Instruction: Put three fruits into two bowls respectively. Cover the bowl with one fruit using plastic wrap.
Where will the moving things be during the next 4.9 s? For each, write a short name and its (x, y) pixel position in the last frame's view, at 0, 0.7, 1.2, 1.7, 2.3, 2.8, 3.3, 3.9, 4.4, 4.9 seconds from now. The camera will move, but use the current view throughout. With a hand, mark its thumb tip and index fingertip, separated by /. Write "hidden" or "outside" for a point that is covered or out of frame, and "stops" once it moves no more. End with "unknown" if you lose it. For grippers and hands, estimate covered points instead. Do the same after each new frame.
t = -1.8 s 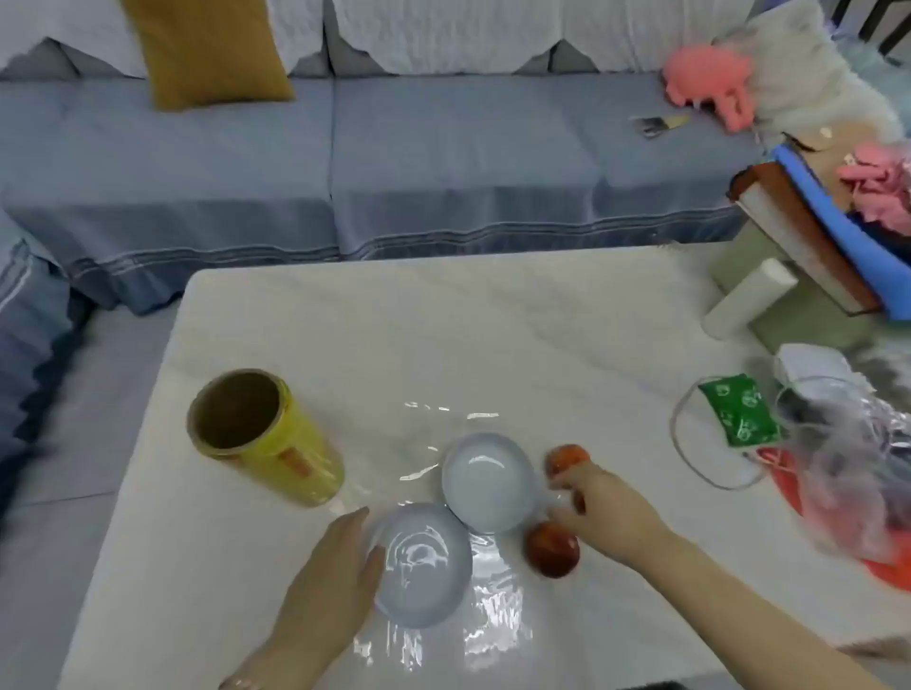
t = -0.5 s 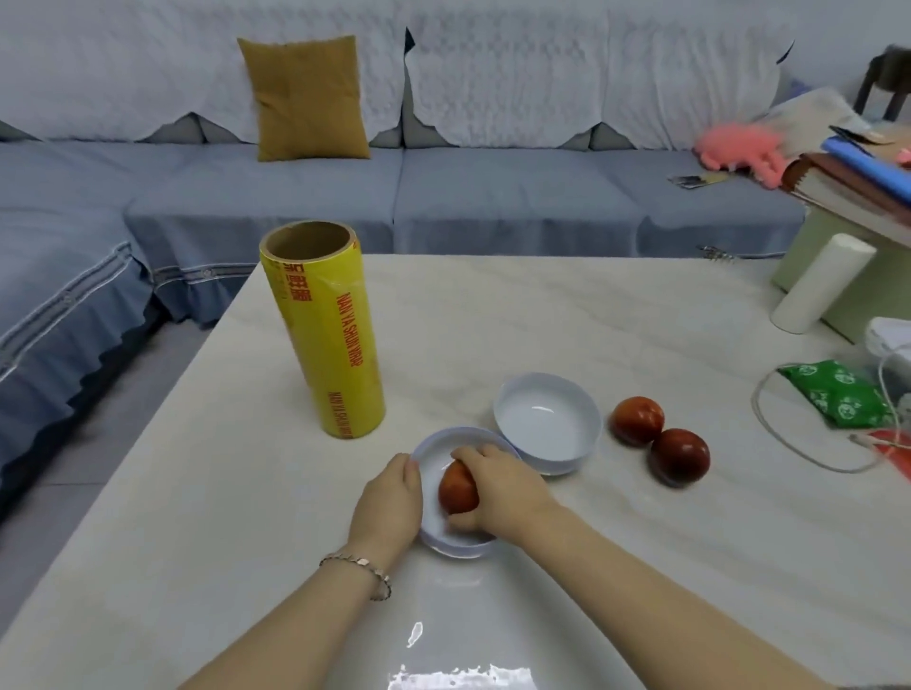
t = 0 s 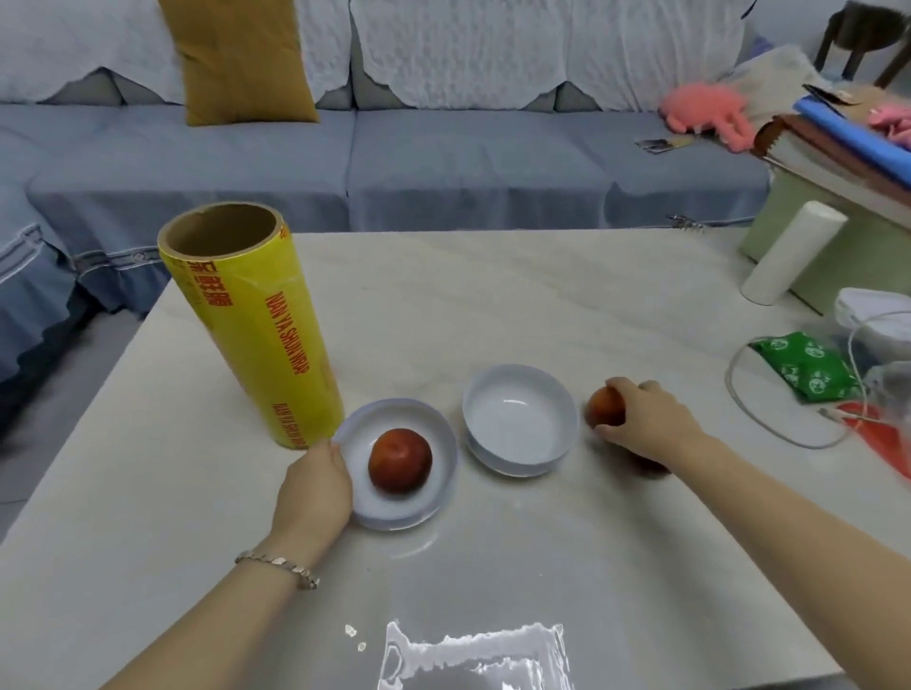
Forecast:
yellow plastic wrap roll: (259, 330) (259, 330) (259, 330) (259, 330) (259, 330) (259, 330) (259, 330) (259, 330) (266, 333) (230, 432)
shallow pale blue bowl: (394, 464) (402, 441) stops
deep pale blue bowl: (520, 418) (520, 418) (517, 418) (521, 427) (524, 425) (531, 425) (531, 425) (588, 386) stops
orange-red nectarine: (608, 408) (495, 418) (500, 425) (500, 425) (500, 425) (504, 421) (503, 419) (556, 378) stops
dark red nectarine: (651, 464) (651, 464) (648, 439) (579, 400) (544, 419) (543, 420) (605, 391) stops
left hand: (329, 439)/(335, 460) (431, 455)/(426, 419) (506, 452)/(479, 429) (508, 460)/(489, 431) (513, 442)/(484, 418) (514, 433)/(513, 395) (507, 429)/(506, 368) (398, 412)/(378, 355) (306, 354)/(222, 275) (255, 347)/(172, 302)
right hand: (593, 427)/(608, 384) (492, 439)/(489, 410) (625, 466)/(640, 413) (563, 432)/(555, 370) (534, 442)/(534, 402) (534, 442)/(536, 405) (549, 455)/(565, 451) (612, 420)/(603, 415) (417, 409)/(410, 392) (212, 419)/(265, 341)

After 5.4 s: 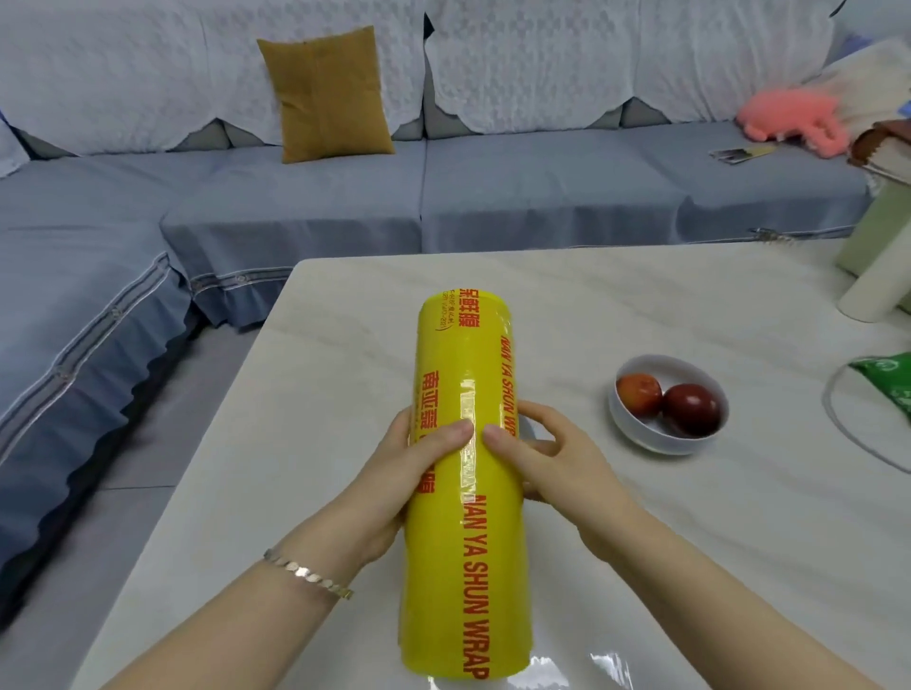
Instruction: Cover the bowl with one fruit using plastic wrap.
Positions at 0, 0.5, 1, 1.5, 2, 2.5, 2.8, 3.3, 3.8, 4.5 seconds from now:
yellow plastic wrap roll: (465, 484) (463, 508) (449, 506) (456, 507) (445, 515) (437, 521) (440, 515) (435, 477) (436, 434) (431, 433)
clear plastic wrap sheet: hidden hidden hidden hidden (540, 383) (531, 408) (519, 426) (502, 427) (487, 436) (481, 451)
left hand: (486, 427)/(460, 403) (492, 458)/(467, 402) (479, 464)/(464, 413) (486, 468)/(467, 413) (477, 477)/(456, 428) (485, 481)/(441, 413) (491, 468)/(434, 411) (480, 433)/(427, 385) (472, 391)/(412, 352) (448, 378)/(407, 368)
right hand: (480, 428)/(489, 396) (534, 367)/(535, 359) (539, 381)/(545, 373) (539, 388)/(534, 388) (555, 387)/(552, 398) (501, 432)/(512, 448) (496, 462)/(508, 437) (470, 487)/(477, 464) (465, 461)/(485, 466) (470, 502)/(485, 493)

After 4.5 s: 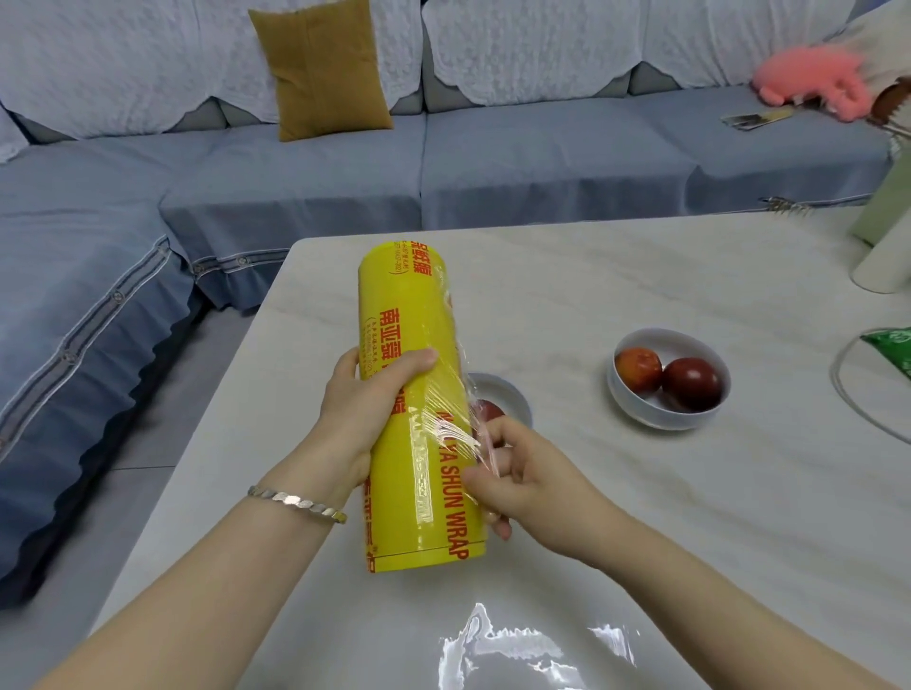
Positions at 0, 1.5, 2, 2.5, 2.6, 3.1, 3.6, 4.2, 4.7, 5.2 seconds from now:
yellow plastic wrap roll: (417, 407) (449, 420) (479, 414) (436, 420) (426, 421) (434, 411) (426, 417) (426, 418) (398, 434) (394, 477)
clear plastic wrap sheet: (467, 424) (511, 414) (541, 418) (530, 422) (519, 433) (502, 440) (493, 448) (493, 443) (488, 455) (509, 486)
left hand: (434, 351)/(395, 342) (457, 386)/(446, 353) (505, 408)/(475, 353) (488, 415)/(403, 324) (486, 417)/(398, 322) (484, 399)/(416, 321) (466, 383)/(430, 379) (476, 386)/(437, 377) (422, 383)/(377, 388) (425, 435)/(379, 407)
right hand: (456, 475)/(471, 465) (493, 386)/(474, 409) (530, 379)/(503, 394) (586, 367)/(581, 384) (579, 374)/(574, 389) (560, 405)/(557, 416) (534, 415)/(534, 435) (530, 415)/(521, 442) (541, 426)/(541, 458) (579, 442)/(578, 472)

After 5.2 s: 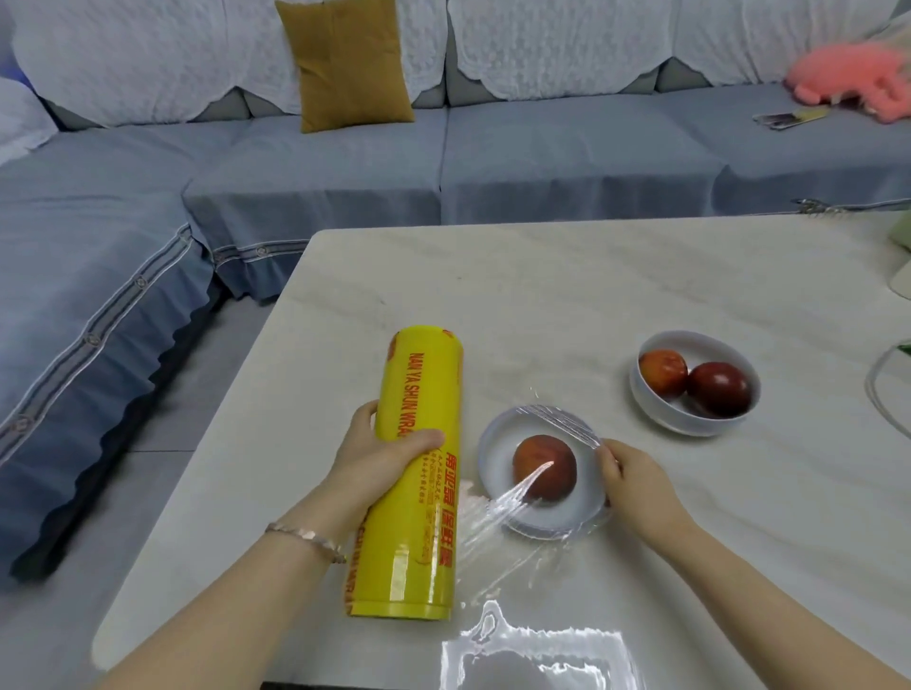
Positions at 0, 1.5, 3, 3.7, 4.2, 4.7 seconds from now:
yellow plastic wrap roll: (411, 472) (418, 518) stops
clear plastic wrap sheet: (527, 487) (534, 509) stops
left hand: (444, 431)/(397, 401) (465, 385)/(466, 398) (456, 403)/(407, 382) (449, 394)/(400, 390) stops
right hand: (600, 445)/(599, 475) (475, 388)/(480, 406) (451, 418)/(477, 429) (488, 436)/(462, 451) (442, 451)/(481, 469) (471, 462)/(474, 450)

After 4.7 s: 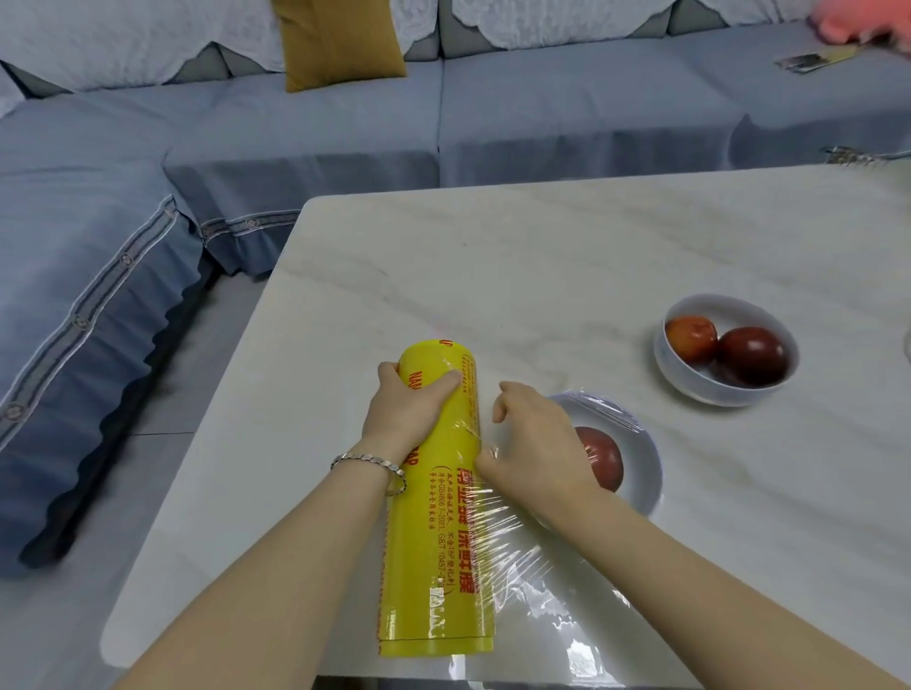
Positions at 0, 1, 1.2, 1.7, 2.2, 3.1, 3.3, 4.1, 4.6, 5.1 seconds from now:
yellow plastic wrap roll: (437, 498) (437, 495) (444, 494) (428, 439) (432, 437) (437, 435) (432, 436) (429, 436) (426, 438) (406, 393)
clear plastic wrap sheet: (558, 492) (566, 490) (570, 485) (571, 478) (572, 472) stops
left hand: (458, 368)/(408, 365) (464, 371)/(403, 360) (482, 439)/(421, 417) (455, 391)/(416, 385) (462, 390)/(424, 386) (467, 390)/(426, 388) (461, 389)/(424, 386) (456, 387)/(420, 385) (450, 386)/(418, 386) (433, 358)/(361, 330)
right hand: (490, 442)/(493, 430) (496, 479)/(514, 492) (504, 475)/(496, 466) (437, 461)/(477, 487) (493, 461)/(495, 487) (468, 497)/(499, 512) (495, 493)/(510, 511) (470, 514)/(477, 527) (480, 544)/(525, 594) (565, 444)/(577, 398)

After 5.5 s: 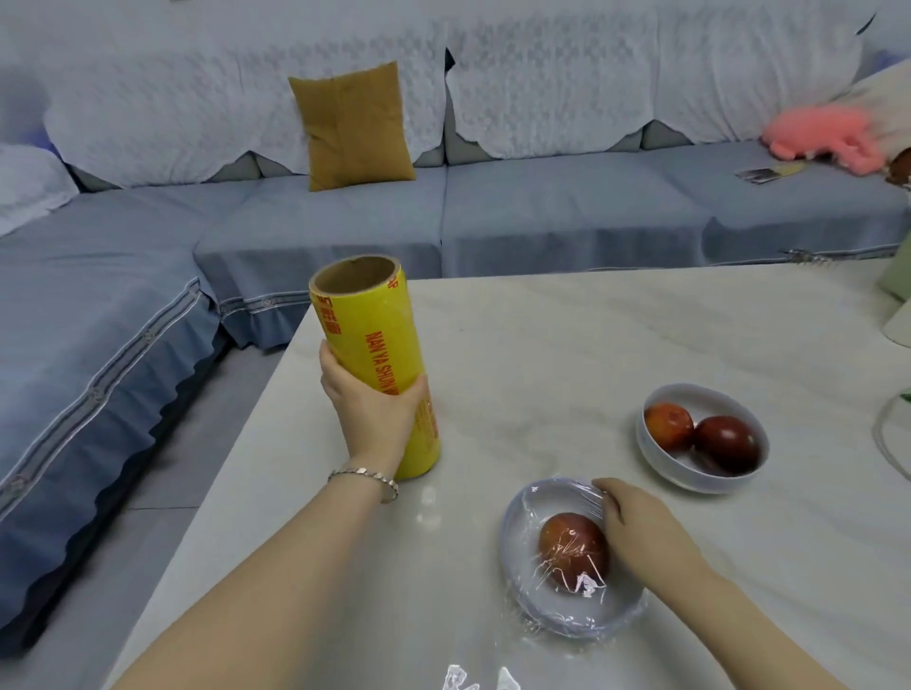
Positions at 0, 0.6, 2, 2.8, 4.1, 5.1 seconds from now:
shallow pale blue bowl: (574, 558) (566, 559) (536, 574) (536, 574) (536, 574) (528, 550)
clear plastic wrap sheet: (571, 559) (565, 558) (537, 559) (531, 555) (529, 569) (529, 548)
left hand: (427, 374)/(330, 334) (510, 523)/(507, 542) (482, 471)/(490, 488) (483, 496)/(479, 511) (450, 491)/(426, 460) (592, 601)/(504, 464)
right hand: (605, 497)/(587, 479) (618, 512)/(598, 493) (564, 463)/(565, 472) (541, 464)/(557, 483) (565, 474)/(592, 520) (622, 480)/(611, 520)

